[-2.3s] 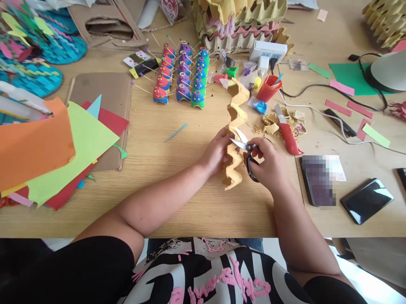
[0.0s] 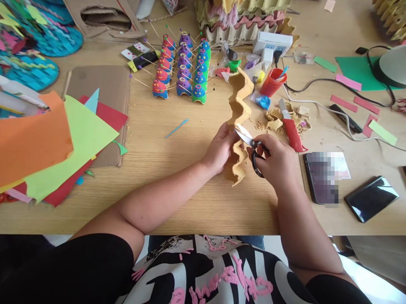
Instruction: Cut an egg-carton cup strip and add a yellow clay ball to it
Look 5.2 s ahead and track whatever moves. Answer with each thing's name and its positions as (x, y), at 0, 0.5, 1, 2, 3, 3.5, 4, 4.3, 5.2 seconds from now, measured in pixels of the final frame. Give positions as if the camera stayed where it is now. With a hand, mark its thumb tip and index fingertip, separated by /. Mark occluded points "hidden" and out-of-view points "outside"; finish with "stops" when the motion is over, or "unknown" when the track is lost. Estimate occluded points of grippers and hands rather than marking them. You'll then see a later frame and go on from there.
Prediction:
yellow egg-carton cup strip: (240, 125) (240, 125) (238, 126) (244, 138) (241, 137) (232, 131) (233, 128) (238, 119) (240, 113)
black-handled scissors: (254, 144) (255, 144) (259, 142) (270, 137) (270, 139) (261, 141) (252, 143) (265, 137) (266, 134)
left hand: (245, 126)/(240, 128) (243, 126)/(240, 128) (242, 123)/(237, 127) (250, 138)/(247, 138) (246, 131)/(244, 136) (243, 131)/(237, 133) (237, 118)/(239, 127) (242, 123)/(246, 121) (242, 118)/(239, 102)
right hand: (252, 151)/(251, 146) (253, 149)/(252, 146) (248, 144)/(255, 142) (264, 141)/(269, 131) (251, 138)/(263, 138) (244, 142)/(247, 142) (236, 152)/(241, 146) (253, 137)/(247, 142) (248, 136)/(258, 134)

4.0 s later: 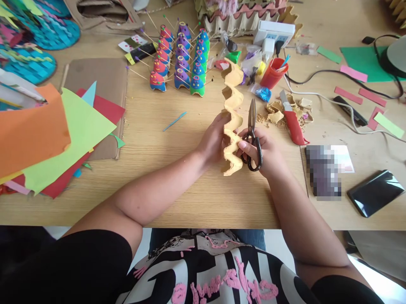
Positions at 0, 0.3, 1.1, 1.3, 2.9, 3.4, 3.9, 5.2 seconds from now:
yellow egg-carton cup strip: (232, 118) (237, 108) (240, 102) (238, 101) (226, 97) (227, 97) (227, 98) (225, 102)
black-handled scissors: (251, 133) (265, 127) (266, 125) (268, 129) (248, 134) (247, 134) (249, 134) (245, 134)
left hand: (236, 108)/(238, 117) (241, 113)/(245, 111) (241, 107)/(238, 91) (239, 108)/(232, 92) (221, 102)/(232, 105) unknown
right hand: (234, 141)/(240, 138) (253, 125)/(246, 133) (247, 126)/(258, 126) (247, 127)/(256, 126) (243, 137)/(242, 129) (244, 137)/(243, 132) (240, 136)/(245, 136) (241, 139)/(242, 132)

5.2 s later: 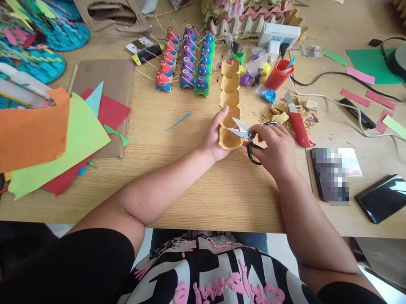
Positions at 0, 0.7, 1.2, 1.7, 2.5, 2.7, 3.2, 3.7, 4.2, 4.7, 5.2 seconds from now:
yellow egg-carton cup strip: (230, 102) (232, 101) (231, 97) (226, 85) (213, 86) (214, 87) (215, 86) (211, 89) stops
black-handled scissors: (250, 135) (254, 135) (263, 132) (261, 134) (262, 148) stops
left hand: (227, 102)/(235, 113) (227, 102)/(233, 106) (232, 107)/(240, 110) (227, 100)/(232, 107) (220, 99)/(212, 95) (222, 99)/(210, 94) (225, 100)/(212, 95) (221, 99)/(210, 96) stops
right hand: (245, 139)/(246, 133) (245, 139)/(248, 136) (248, 135)/(256, 129) (251, 140)/(255, 133) (257, 154)/(258, 153) (257, 155)/(259, 155) (256, 155)/(258, 155) (253, 153)/(258, 154) stops

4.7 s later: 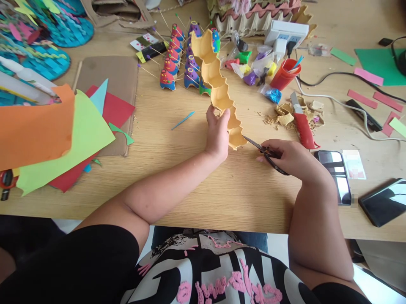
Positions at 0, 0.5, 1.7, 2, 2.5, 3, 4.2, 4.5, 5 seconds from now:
yellow egg-carton cup strip: (217, 89) (217, 89) (216, 90) (217, 90) (241, 87) (264, 90) (266, 100) (257, 106) (249, 117)
black-handled scissors: (263, 150) (263, 148) (263, 149) (263, 149) (274, 132) (292, 126) (289, 125) (281, 128) (275, 129)
left hand: (225, 101)/(216, 96) (226, 99)/(216, 96) (223, 98)/(216, 97) (222, 99)/(217, 97) (240, 103)/(234, 96) (264, 124)/(255, 106) (256, 119)/(260, 108) (256, 115)/(269, 118) (241, 103)/(249, 121)
right hand: (256, 158)/(260, 155) (257, 156)/(260, 152) (257, 156)/(261, 155) (256, 156)/(260, 155) (258, 132)/(263, 134) (265, 126)/(271, 115) (266, 130)/(274, 121) (263, 133)/(264, 124) (253, 137)/(263, 126)

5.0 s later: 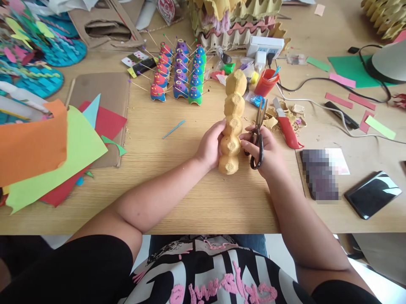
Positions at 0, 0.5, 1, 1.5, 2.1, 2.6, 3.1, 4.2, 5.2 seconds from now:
yellow egg-carton cup strip: (233, 122) (231, 124) (232, 124) (229, 123) (236, 123) (241, 123) (233, 125) (232, 124) (243, 128)
black-handled scissors: (257, 133) (254, 135) (254, 135) (257, 134) (256, 135) (258, 134) (251, 137) (250, 135) (266, 132)
left hand: (224, 111)/(234, 127) (220, 111)/(233, 123) (222, 112)/(236, 124) (217, 110)/(232, 119) (226, 115)/(242, 119) (235, 118)/(244, 115) (223, 110)/(240, 119) (222, 109)/(240, 116) (249, 131)/(239, 122)
right hand: (238, 141)/(248, 130) (235, 142)/(245, 133) (236, 144)/(244, 134) (238, 142)/(248, 131) (238, 139)/(247, 135) (239, 138)/(249, 132) (245, 143)/(246, 136) (243, 138)/(246, 137) (244, 136)/(255, 128)

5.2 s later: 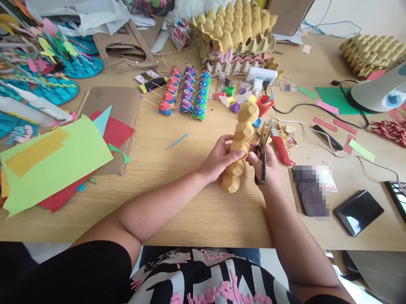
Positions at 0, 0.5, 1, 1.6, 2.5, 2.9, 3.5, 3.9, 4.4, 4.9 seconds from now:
yellow egg-carton cup strip: (240, 146) (241, 149) (240, 151) (239, 151) (236, 155) (257, 143) (261, 144) (249, 144) (252, 136) (242, 141)
black-handled scissors: (261, 151) (262, 150) (259, 151) (258, 151) (255, 153) (265, 153) (281, 151) (270, 151) (264, 158) (257, 159)
right hand: (242, 153)/(251, 146) (247, 152)/(249, 147) (246, 156)/(249, 148) (243, 159)/(246, 150) (238, 161)/(244, 152) unknown

